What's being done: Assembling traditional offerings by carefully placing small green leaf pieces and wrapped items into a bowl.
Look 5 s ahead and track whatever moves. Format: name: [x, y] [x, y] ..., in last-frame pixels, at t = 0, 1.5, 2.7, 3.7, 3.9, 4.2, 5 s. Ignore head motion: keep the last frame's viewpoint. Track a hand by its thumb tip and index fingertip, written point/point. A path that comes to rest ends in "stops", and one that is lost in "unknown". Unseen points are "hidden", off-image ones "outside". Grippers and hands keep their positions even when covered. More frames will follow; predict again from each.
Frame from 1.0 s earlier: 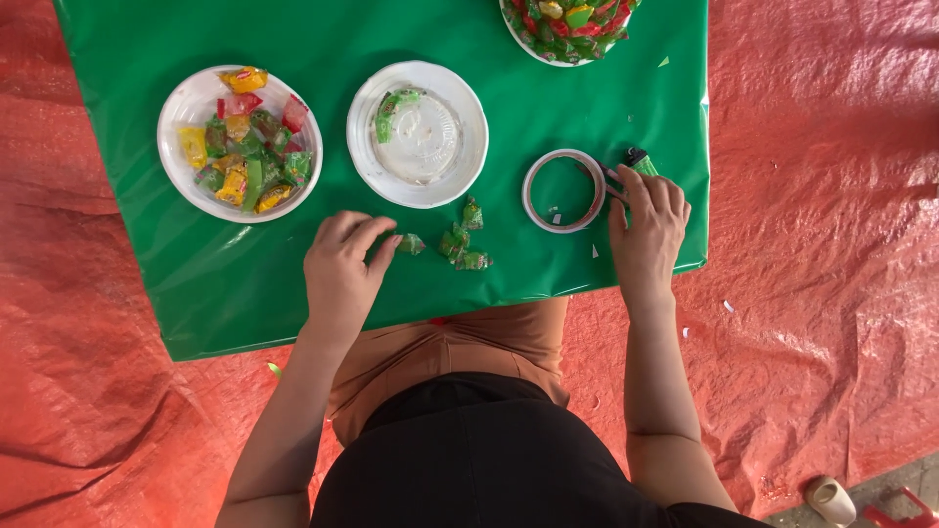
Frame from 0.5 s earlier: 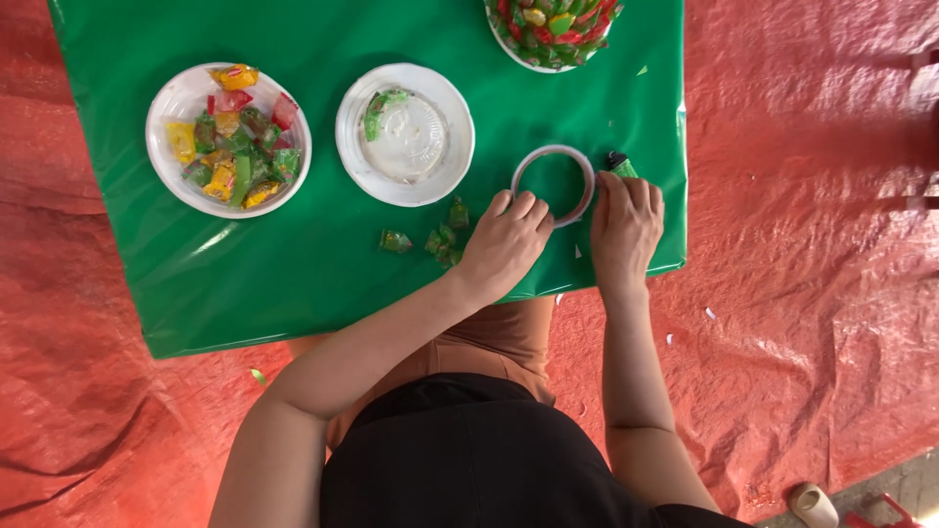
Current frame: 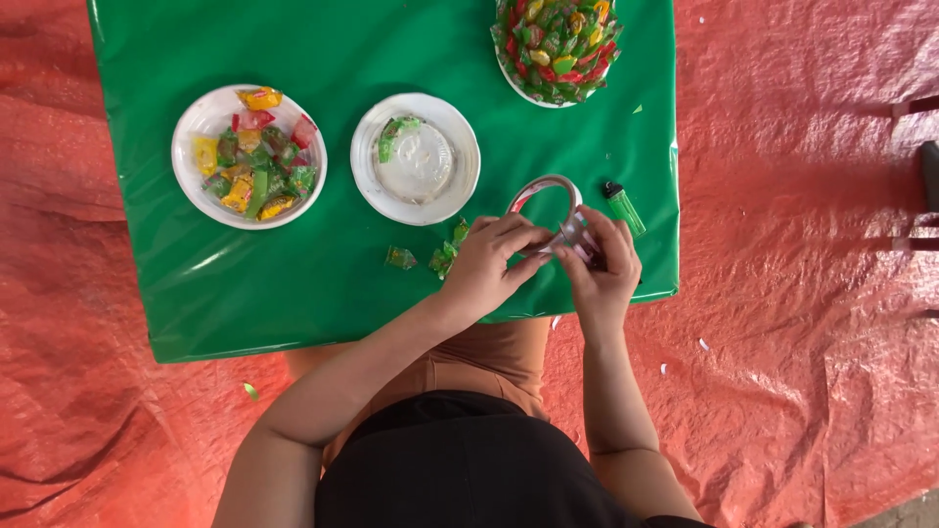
roll of white tape: [544, 214] [531, 205] [533, 203] [528, 204] stops
pink thread snips: [581, 242] [579, 246] [573, 244] [586, 248] [561, 251] [566, 235] [541, 246]
small piece of white tape: hidden hidden [558, 225] [574, 228] [545, 235] [533, 228] [513, 247]
left hand: [549, 255]/[554, 239] [527, 246]/[532, 233] [524, 246]/[531, 234] [540, 224]/[543, 212] [546, 233]/[544, 229] [531, 221]/[532, 222] [459, 238]/[459, 207]
right hand: [548, 246]/[582, 206] [562, 249]/[566, 223] [560, 247]/[563, 226] [575, 251]/[584, 231] [552, 258]/[559, 236] [551, 243]/[587, 204] [494, 237]/[497, 239]

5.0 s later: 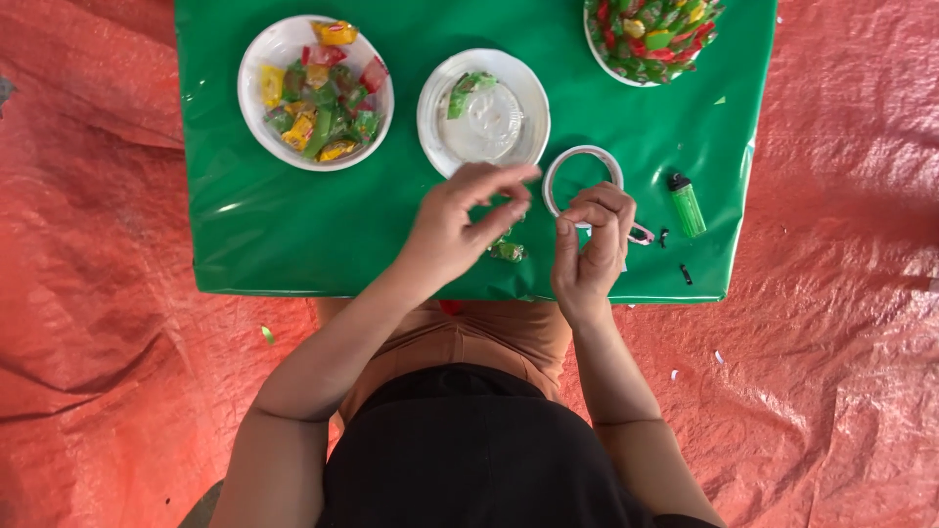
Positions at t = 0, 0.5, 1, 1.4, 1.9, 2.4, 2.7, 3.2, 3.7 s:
green wrapped candy: [454, 222] [450, 222] [476, 218] [492, 234] [481, 210] [482, 209] [478, 207] [478, 206] [473, 212]
small piece of white tape: [581, 224] [565, 229] [492, 226] [490, 225] [488, 224] [479, 221] [476, 219] [477, 218] hidden
left hand: [529, 207]/[538, 173] [439, 227]/[442, 214] [468, 230]/[462, 194] [481, 247]/[484, 219] [472, 223]/[463, 210] [473, 228]/[462, 208] [479, 234]/[469, 202] [472, 227]/[467, 200] [467, 219]/[464, 183]
right hand: [562, 212]/[565, 214] [576, 228]/[563, 228] [500, 239]/[500, 231] [491, 235]/[525, 189] [497, 229]/[498, 226] [487, 223]/[490, 220] [486, 221]/[489, 218] [486, 218]/[488, 218] [476, 227]/[482, 223]

